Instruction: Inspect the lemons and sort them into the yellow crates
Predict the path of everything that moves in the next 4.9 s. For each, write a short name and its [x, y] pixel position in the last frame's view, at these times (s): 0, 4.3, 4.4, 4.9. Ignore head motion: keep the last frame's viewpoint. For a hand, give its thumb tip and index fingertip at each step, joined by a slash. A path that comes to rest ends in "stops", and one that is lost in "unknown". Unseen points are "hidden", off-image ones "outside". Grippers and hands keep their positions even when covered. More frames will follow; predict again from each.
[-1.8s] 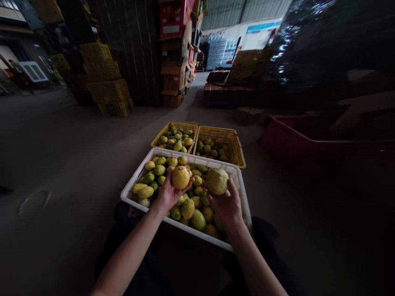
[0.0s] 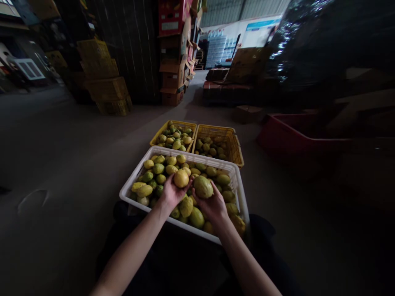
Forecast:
small yellow lemon: [181, 178] [190, 132] stops
left hand: [176, 173]/[183, 170] [164, 189]/[161, 186] [166, 190]/[163, 187] [182, 189]/[182, 183]

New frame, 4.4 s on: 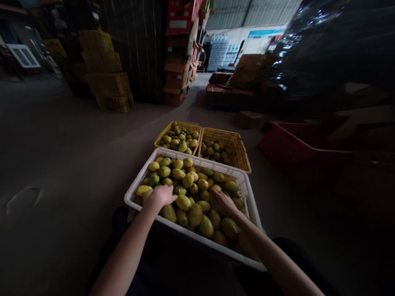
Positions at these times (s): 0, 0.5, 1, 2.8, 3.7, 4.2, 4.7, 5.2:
round green lemon: hidden [238, 193] [260, 199] [233, 199] [225, 194] [217, 192] [211, 196] [212, 202]
large bumpy yellow lemon: hidden hidden hidden [202, 196] [193, 191] [185, 192] [185, 191] [190, 200]
left hand: [176, 196]/[172, 192] [191, 195]/[190, 188] [182, 178]/[186, 177] [195, 184]/[205, 179] [187, 179]/[196, 174] [179, 180]/[188, 176] [179, 178]/[187, 176] [186, 181]/[196, 189]
right hand: [213, 203]/[212, 192] [229, 199]/[236, 185] [262, 197]/[253, 184] [237, 186]/[229, 186] [231, 185]/[225, 185] [224, 195]/[216, 187] [212, 199]/[207, 187] [209, 218]/[207, 188]

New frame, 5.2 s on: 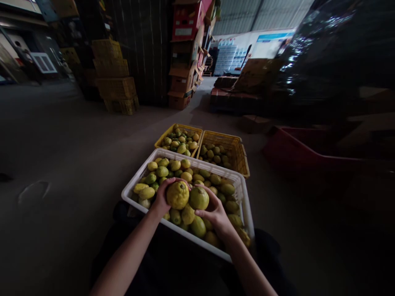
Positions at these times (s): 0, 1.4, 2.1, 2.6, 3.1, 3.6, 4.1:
round green lemon: [199, 198] [198, 190] [187, 187] [183, 188] [184, 198] [184, 193] [182, 192]
large bumpy yellow lemon: [178, 195] [185, 197] [186, 209] [202, 193] [204, 208] [204, 200] [199, 202]
left hand: [175, 178]/[184, 185] [178, 184]/[191, 181] [181, 179]/[189, 183] [178, 174]/[185, 176] [181, 181]/[190, 188] [178, 176]/[185, 178] [180, 183]/[183, 183]
right hand: [194, 213]/[196, 185] [198, 194]/[201, 182] [180, 216]/[191, 199] [192, 200]/[205, 185] [193, 206]/[201, 195] [199, 195]/[203, 187] [201, 192]/[199, 191]

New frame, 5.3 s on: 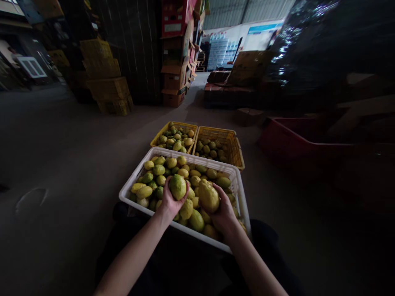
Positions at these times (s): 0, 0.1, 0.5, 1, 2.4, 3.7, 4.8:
round green lemon: [177, 187] [176, 187] [183, 188] [183, 183] [178, 179] [182, 189] [175, 194]
large bumpy yellow lemon: [208, 197] [212, 197] [214, 199] [212, 193] [197, 185] [200, 196] [196, 202]
left hand: [171, 176]/[178, 175] [171, 179]/[175, 174] [176, 176]/[181, 178] [177, 178]/[186, 177] [182, 185]/[175, 173] [180, 181]/[184, 180] [172, 178]/[181, 179]
right hand: [210, 184]/[207, 184] [213, 185]/[210, 186] [215, 186]/[212, 188] [217, 184]/[210, 183] [191, 192]/[199, 180] [205, 185]/[198, 181] [185, 208]/[194, 190]

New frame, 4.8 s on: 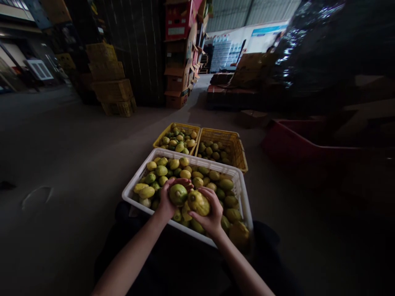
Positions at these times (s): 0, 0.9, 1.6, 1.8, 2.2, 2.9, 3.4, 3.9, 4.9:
round green lemon: [178, 195] [180, 189] [182, 188] [179, 185] [180, 188] [174, 188] [180, 191] [181, 190] [185, 189]
large bumpy yellow lemon: [199, 203] [198, 193] [200, 197] [201, 195] [201, 194] [204, 196] [203, 197] [205, 198] [207, 195]
right hand: [187, 209]/[197, 191] [194, 190]/[198, 184] [203, 183]/[197, 188] [204, 182]/[199, 184] [205, 185]/[199, 186] [205, 187]/[201, 187] [205, 190]/[199, 186] [206, 190]/[202, 187] [212, 185]/[206, 183]

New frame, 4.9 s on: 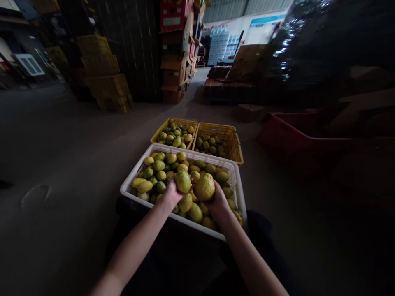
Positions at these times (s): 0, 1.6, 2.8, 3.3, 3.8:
round green lemon: [183, 182] hidden [173, 181] stops
large bumpy yellow lemon: [204, 187] [215, 185] [215, 186] hidden hidden
right hand: [209, 177]/[203, 176] [211, 192]/[210, 178] [215, 186]/[211, 182] unknown

